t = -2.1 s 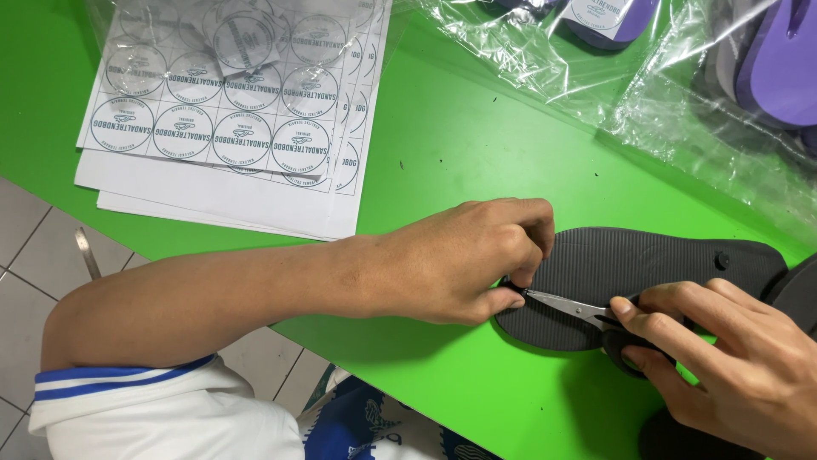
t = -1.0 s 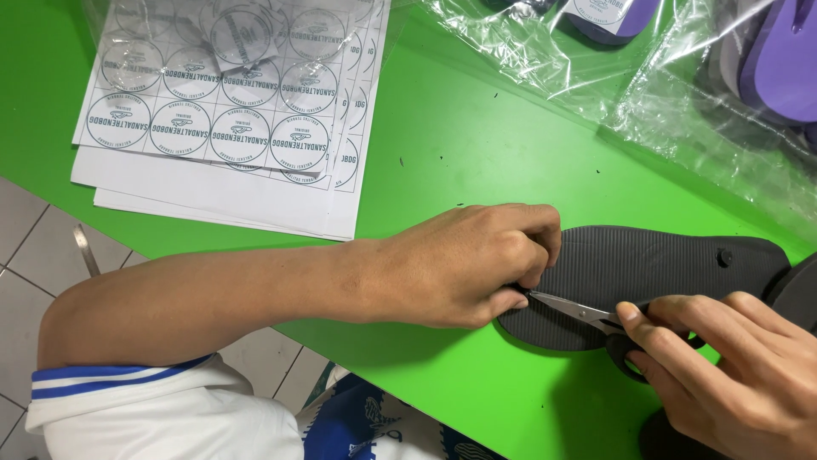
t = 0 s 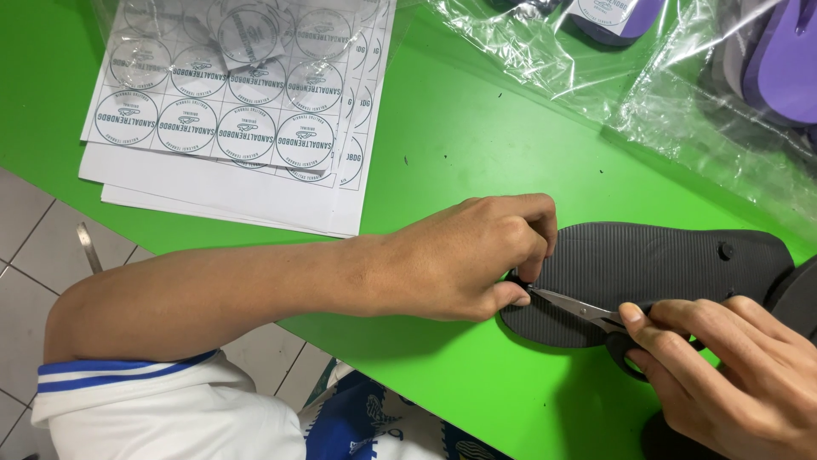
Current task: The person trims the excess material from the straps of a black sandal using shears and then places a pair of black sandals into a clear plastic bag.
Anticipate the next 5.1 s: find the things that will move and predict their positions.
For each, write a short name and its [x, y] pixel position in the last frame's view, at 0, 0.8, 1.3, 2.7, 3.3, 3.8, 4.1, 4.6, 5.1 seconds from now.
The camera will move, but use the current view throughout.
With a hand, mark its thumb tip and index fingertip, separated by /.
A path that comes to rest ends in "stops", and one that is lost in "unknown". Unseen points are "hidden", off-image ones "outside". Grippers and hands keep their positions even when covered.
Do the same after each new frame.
black-handled scissors: [609, 321] [604, 339] [626, 311] [625, 330] [618, 343] [608, 346] [607, 345] [611, 345] [618, 344]
plain black flip-flop: [647, 276] [650, 282] [654, 282] [660, 289] [672, 276] [703, 271] [709, 273] stops
left hand: [523, 304]/[518, 291] [526, 311]/[515, 296] [527, 314]/[519, 297] [544, 298]/[539, 293] [552, 311]/[535, 301] [584, 295]/[550, 298] [588, 298]/[558, 307] stops
right hand: [634, 336]/[630, 313] [629, 369]/[646, 369] [641, 348]/[658, 312] [651, 384]/[641, 310] [627, 389]/[641, 333] [605, 379]/[637, 331] [607, 383]/[632, 331] [612, 385]/[635, 339] [616, 379]/[637, 337]

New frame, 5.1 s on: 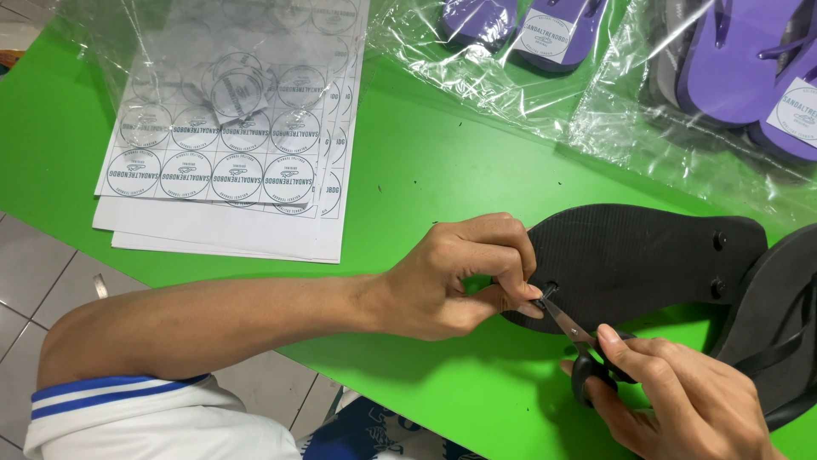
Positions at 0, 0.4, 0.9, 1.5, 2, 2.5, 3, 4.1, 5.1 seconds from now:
black-handled scissors: [587, 342] [585, 344] [585, 347] [600, 356] [594, 362] [601, 365] [603, 365] [711, 333] outside
plain black flip-flop: [637, 262] [639, 265] [643, 251] [650, 234] [653, 236] [657, 242] [658, 231] [627, 237] [629, 292]
left hand: [536, 294]/[511, 306] [536, 298]/[512, 308] [539, 298]/[519, 298] [538, 300]/[502, 298] [539, 301]/[498, 307] [540, 299]/[504, 301] [542, 300]/[509, 296] [536, 257]/[544, 246] [588, 149]/[579, 173]
right hand: [590, 377]/[602, 334] [588, 372]/[605, 334] [588, 385]/[614, 338] [612, 393]/[609, 355] [610, 397]/[612, 365] [602, 406]/[603, 381] [625, 399]/[610, 387] [698, 365]/[729, 304] [713, 358]/[763, 301]

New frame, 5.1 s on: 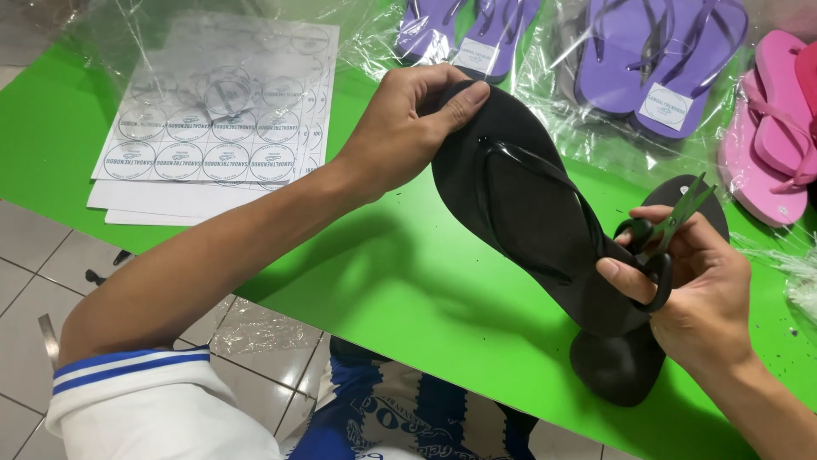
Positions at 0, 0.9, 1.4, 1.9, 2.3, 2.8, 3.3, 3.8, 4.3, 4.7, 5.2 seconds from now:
black-handled scissors: [661, 235] [646, 244] [665, 239] [743, 224] [723, 257] [762, 365] [733, 363] [756, 345] stops
plain black flip-flop: [536, 211] [526, 216] [532, 214] [473, 222] [466, 234] [473, 241] [485, 243] [496, 265] [483, 194] [514, 121] [551, 137]
left hand: [486, 91]/[486, 114] [464, 88]/[487, 110] [473, 115]/[478, 110] [454, 103]/[454, 112] [461, 127]/[456, 130] [456, 156]/[459, 144] [468, 162]/[475, 155] [491, 166]/[507, 155] [461, 95]/[475, 91] outside/[474, 33] [530, 10]/[535, 31]
right hand: [606, 265]/[634, 219] [592, 279]/[617, 224] [612, 260]/[639, 221] [720, 252]/[730, 200] [704, 300]/[728, 248] [759, 396]/[770, 350] [751, 390]/[749, 361] [580, 184]/[516, 134] [578, 280]/[564, 304] [466, 362]/[448, 239] [535, 262]/[533, 216]

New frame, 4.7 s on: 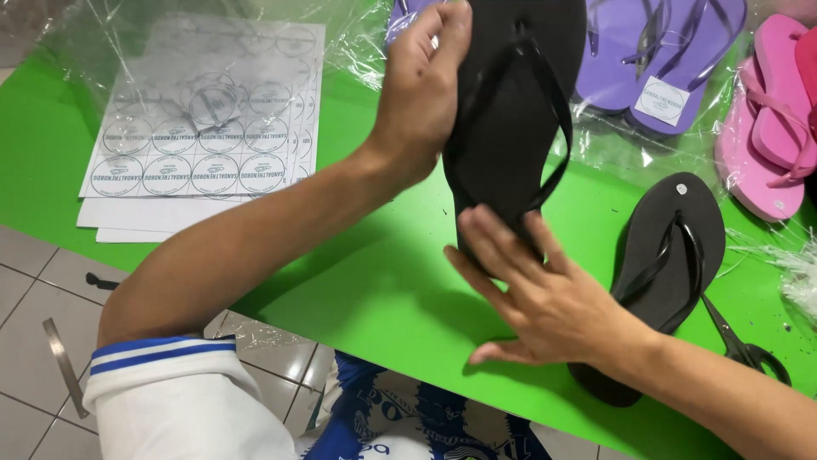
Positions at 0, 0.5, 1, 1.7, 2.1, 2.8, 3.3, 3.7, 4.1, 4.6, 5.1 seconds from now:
plain black flip-flop: [508, 134] [549, 148] [568, 143] [624, 218] [631, 206] [584, 270] [627, 229] [582, 304] [478, 186] [454, 187] [463, 182]
black flip-flop with white size sticker: [655, 284] [655, 284] [655, 284] [655, 284] [655, 284] [655, 284] [655, 284] [655, 284] [653, 290] [620, 292] [587, 267]
left hand: [465, 6]/[465, 45] [523, 19]/[529, 39] [555, 17]/[560, 42] [645, 167]/[659, 78] [551, 308]/[631, 254] [563, 229]/[644, 187] [614, 173]/[617, 152] [610, 218]/[573, 222] [494, 102]/[486, 119] [452, 113]/[448, 81] [646, 170]/[625, 194]
right hand: [465, 372]/[445, 251] [531, 279]/[529, 234] [646, 257]/[647, 280] [619, 234]/[644, 172] [634, 233]/[645, 192] [608, 267]/[608, 225] [730, 233]/[635, 173] [635, 253]/[649, 203] [675, 223]/[711, 195] [680, 227]/[683, 208] [675, 228]/[681, 218]

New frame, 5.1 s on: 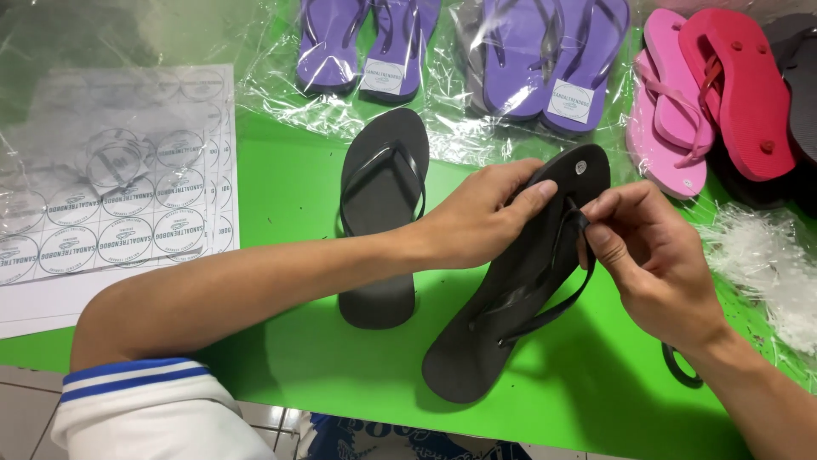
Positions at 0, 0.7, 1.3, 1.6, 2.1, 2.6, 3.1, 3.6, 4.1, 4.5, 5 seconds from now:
black flip-flop with white size sticker: [521, 279] [540, 319] [539, 320] [551, 309] [551, 234] [518, 208] [480, 103] [582, 145] [560, 186] [596, 153] [555, 168]
left hand: [551, 183]/[539, 207] [557, 233]/[577, 215] [566, 239]/[567, 218] [569, 240]/[570, 225] [545, 154]/[528, 192] [489, 116]/[475, 160] [403, 10]/[407, 52] [515, 145]/[502, 59] [521, 239]/[578, 190] [489, 135]/[483, 122] [545, 162]/[548, 160]
right hand: [591, 232]/[595, 221] [580, 218]/[573, 190] [596, 223]/[579, 197] [580, 227]/[581, 206] [543, 270]/[552, 189] [500, 304]/[505, 206] [526, 311]/[512, 296] [584, 214]/[574, 177] [574, 231]/[561, 190] [618, 210]/[603, 195] [542, 249]/[544, 211]

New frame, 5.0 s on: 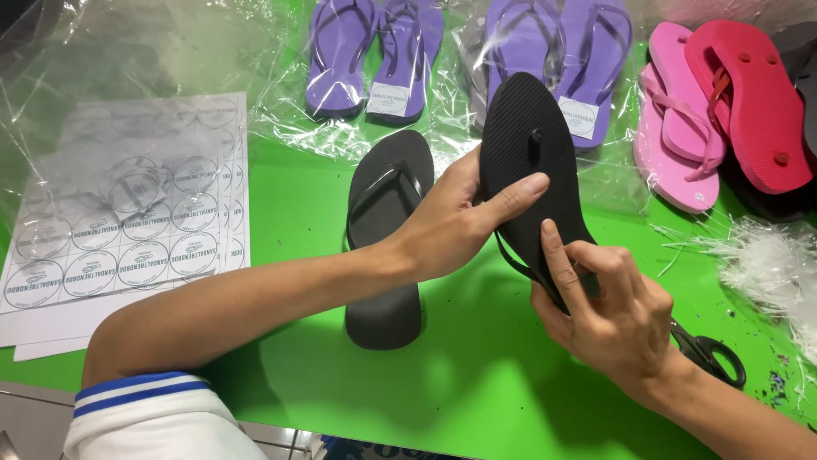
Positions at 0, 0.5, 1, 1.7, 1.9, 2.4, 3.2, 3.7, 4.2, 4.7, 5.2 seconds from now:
plain black flip-flop: [386, 234] [386, 234] [386, 234] [386, 234] [386, 234] [386, 234] [392, 241] [439, 268] [463, 262] stops
black flip-flop with white size sticker: [536, 198] [521, 205] [519, 211] [565, 182] [571, 181] [621, 206] [589, 257] [551, 266] [541, 267] stops
left hand: [540, 182]/[545, 178] [511, 132]/[504, 154] [515, 131]/[508, 155] [543, 266]/[534, 194] [536, 254]/[545, 173] [536, 257]/[570, 202] [397, 213]/[375, 171] [445, 209]/[444, 200] [503, 256]/[506, 203] [507, 301]/[503, 278] [505, 297]/[505, 276]
right hand: [545, 265]/[545, 228] [568, 270]/[565, 224] [528, 288]/[533, 239] [577, 231]/[566, 223] [605, 219]/[564, 211] [692, 200]/[623, 148] [642, 175]/[613, 164] [595, 202]/[576, 182] [693, 161]/[706, 150] [704, 249]/[703, 235] [781, 140]/[791, 132]

